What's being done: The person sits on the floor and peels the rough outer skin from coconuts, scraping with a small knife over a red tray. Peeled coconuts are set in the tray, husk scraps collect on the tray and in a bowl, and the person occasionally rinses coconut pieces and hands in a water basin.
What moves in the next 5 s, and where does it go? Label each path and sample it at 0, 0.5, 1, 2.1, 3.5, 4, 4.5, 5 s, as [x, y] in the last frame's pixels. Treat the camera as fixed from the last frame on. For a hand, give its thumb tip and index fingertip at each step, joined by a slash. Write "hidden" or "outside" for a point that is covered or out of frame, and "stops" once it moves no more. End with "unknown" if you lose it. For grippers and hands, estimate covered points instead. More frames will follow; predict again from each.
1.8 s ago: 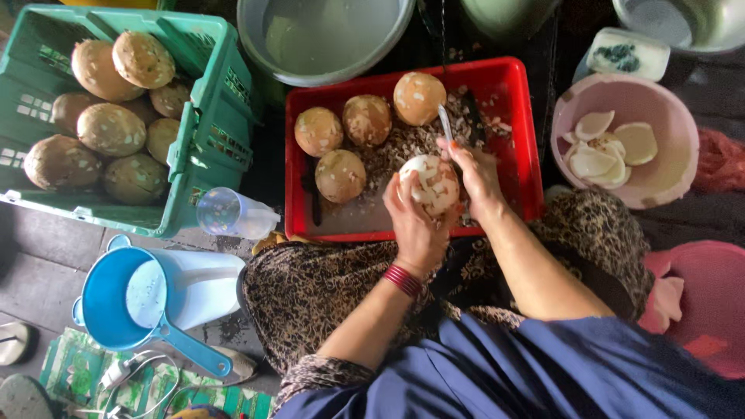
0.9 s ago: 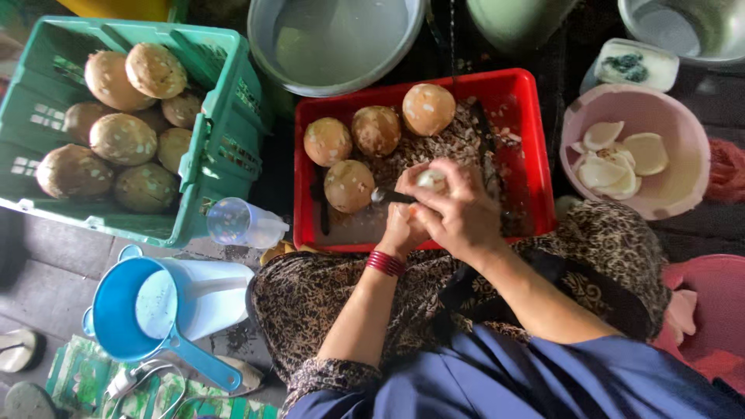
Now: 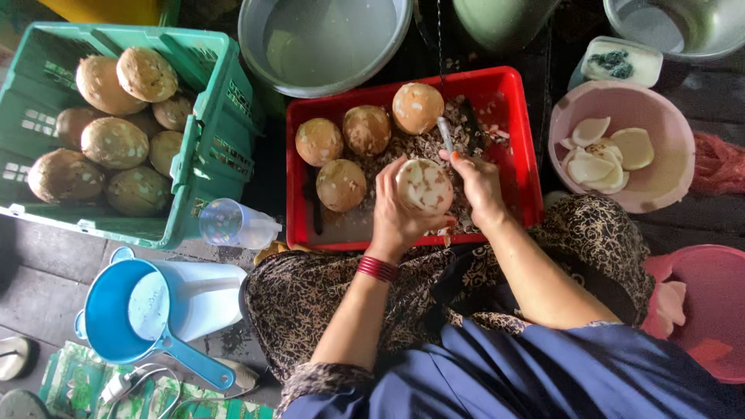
white peeled coconut: [424, 186] [417, 187] [416, 185] [420, 193] [420, 182] [418, 184] [412, 186] [346, 197]
small metal peeling knife: [447, 139] hidden hidden [438, 147] [398, 170] [409, 173] [424, 152] hidden
left hand: [450, 219]/[400, 161] [445, 215]/[414, 159] [444, 218]/[404, 158] [440, 218]/[413, 160] [440, 196]/[411, 153] [439, 194]/[398, 151] [435, 210]/[385, 162] [297, 203]/[338, 165]
right hand: [446, 160]/[436, 165] [431, 166]/[438, 157] [427, 172]/[426, 172] [446, 166]/[433, 165] [430, 171]/[434, 165] [435, 167]/[438, 163] [446, 163]/[441, 169] [494, 154]/[500, 146]

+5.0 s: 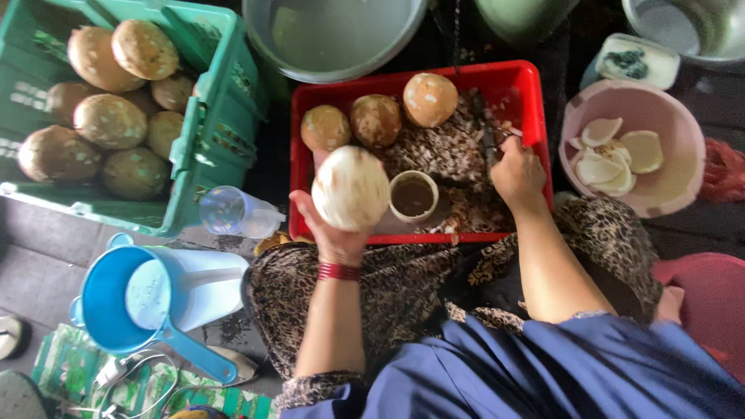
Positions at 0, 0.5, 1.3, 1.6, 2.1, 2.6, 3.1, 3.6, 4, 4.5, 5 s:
white peeled coconut: [350, 187] [371, 168] [370, 156] [363, 156] [356, 150] [123, 203] [85, 235] [37, 202] [98, 179] [372, 132] [382, 144]
long dark-handled knife: [487, 132] [487, 123] [382, 157] [369, 161] [350, 152] [37, 245] [100, 230] [248, 115] [374, 117] [390, 121] [385, 140]
left hand: [300, 192]/[343, 155] [327, 169]/[361, 147] [333, 153]/[352, 135] [327, 156]/[341, 137] [312, 155]/[340, 130] [57, 228]/[92, 181] [75, 228]/[28, 226] [90, 196]/outside [93, 172]/[39, 153] [332, 133]/[357, 109] [347, 142]/[366, 124]
right hand: [501, 150]/[508, 142] [490, 156]/[505, 152] [431, 181]/[432, 183] [416, 193]/[417, 191] [393, 186]/[385, 172] [195, 222]/[191, 197] [179, 213]/[182, 197] [336, 137]/[339, 135] [411, 143]/[419, 145] [425, 173]/[429, 180] [414, 177]/[427, 183]

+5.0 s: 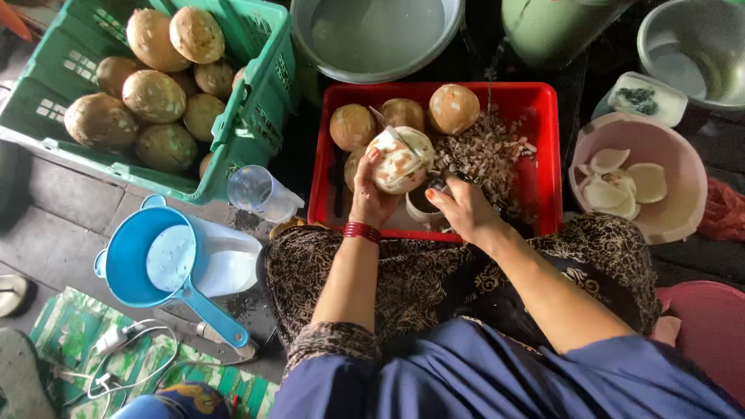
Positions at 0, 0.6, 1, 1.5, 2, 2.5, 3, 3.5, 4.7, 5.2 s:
white peeled coconut: [400, 159] [400, 164] [425, 184] [434, 166] [419, 158] [415, 111] [390, 74] [383, 64] [602, 153] [637, 189]
long dark-handled knife: [412, 151] [506, 148] stops
left hand: [368, 154]/[387, 140] [367, 160]/[387, 145] [440, 199]/[422, 159] [388, 169]/[393, 144] [422, 171]/[399, 131] [367, 136]/[382, 95] [384, 78]/[376, 52] [382, 72]/[365, 48] [559, 165]/[544, 126] [428, 154]/[426, 130]
right hand: [427, 193]/[438, 201] [455, 185]/[473, 149] [454, 216]/[434, 165] [470, 170]/[482, 141] [432, 172]/[436, 128] [431, 119]/[401, 96] [403, 87]/[399, 55] [378, 76]/[381, 58] [617, 152]/[605, 135] [602, 143]/[596, 140]

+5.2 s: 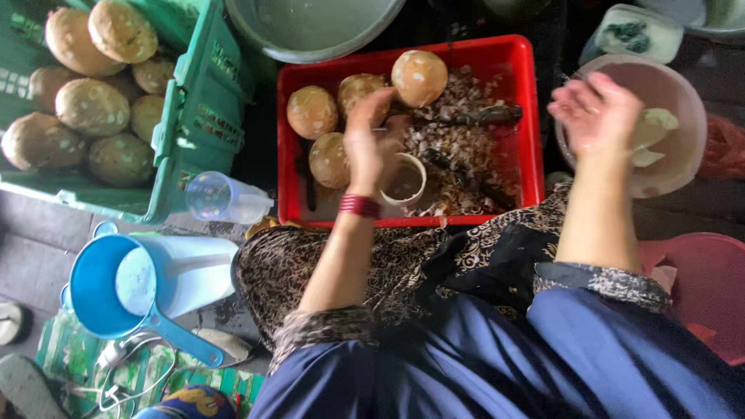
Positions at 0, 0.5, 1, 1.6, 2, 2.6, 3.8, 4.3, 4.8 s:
small metal peeling knife: [440, 162] [443, 157] [457, 161] [408, 117] [391, 139] [363, 177] hidden hidden hidden
brown unpeeled coconut: [334, 159] [340, 153] [372, 151] [396, 167] [389, 171] [400, 166] [396, 166] [401, 165] [403, 165]
left hand: [399, 120]/[393, 94] [367, 172]/[324, 124] [364, 161]/[355, 122] [427, 194]/[375, 136] [421, 187]/[391, 140] [427, 195]/[398, 144] [427, 189]/[400, 136] stops
right hand: [590, 83]/[585, 80] [480, 166]/[471, 146] [471, 168]/[469, 155] [430, 131]/[414, 135] [398, 156]/[392, 152] [407, 171]/[409, 155] [403, 167]/[402, 155] [413, 152]/[414, 137] [418, 145]/[420, 146]

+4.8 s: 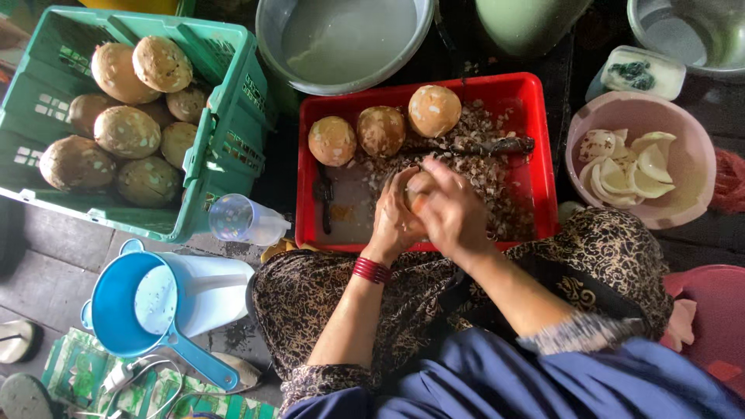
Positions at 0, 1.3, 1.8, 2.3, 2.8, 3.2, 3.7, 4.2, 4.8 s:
brown unpeeled coconut: [419, 193] [418, 193] [434, 201] [435, 200] [432, 195] [434, 196] [437, 197] [430, 196] [439, 197]
left hand: [443, 217]/[414, 164] [442, 208]/[419, 166] [446, 231]/[426, 175] [449, 228]/[430, 167] [446, 224]/[415, 171] [447, 225]/[422, 168] [454, 228]/[426, 164] [449, 223]/[422, 165] [453, 226]/[428, 167]

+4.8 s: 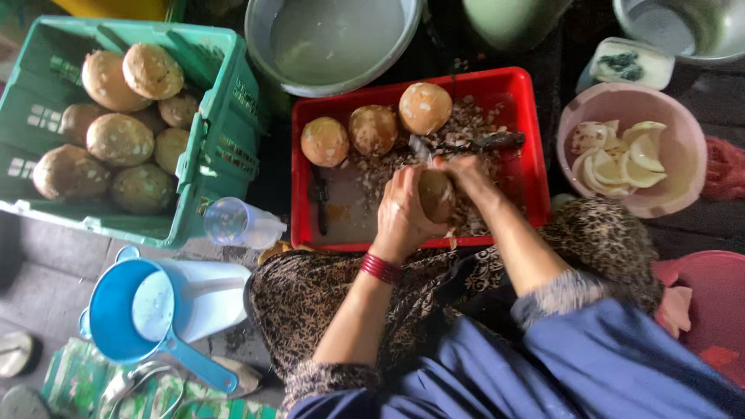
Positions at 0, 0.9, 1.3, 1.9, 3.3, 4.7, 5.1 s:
brown unpeeled coconut: [432, 194] [421, 190] [425, 189] [424, 193] [422, 185] [418, 188] [426, 191]
left hand: [447, 223]/[420, 165] [443, 216]/[413, 166] [441, 215]/[416, 163] [438, 219]/[412, 168] [439, 210]/[412, 162] [437, 201]/[423, 160] [446, 211]/[426, 162]

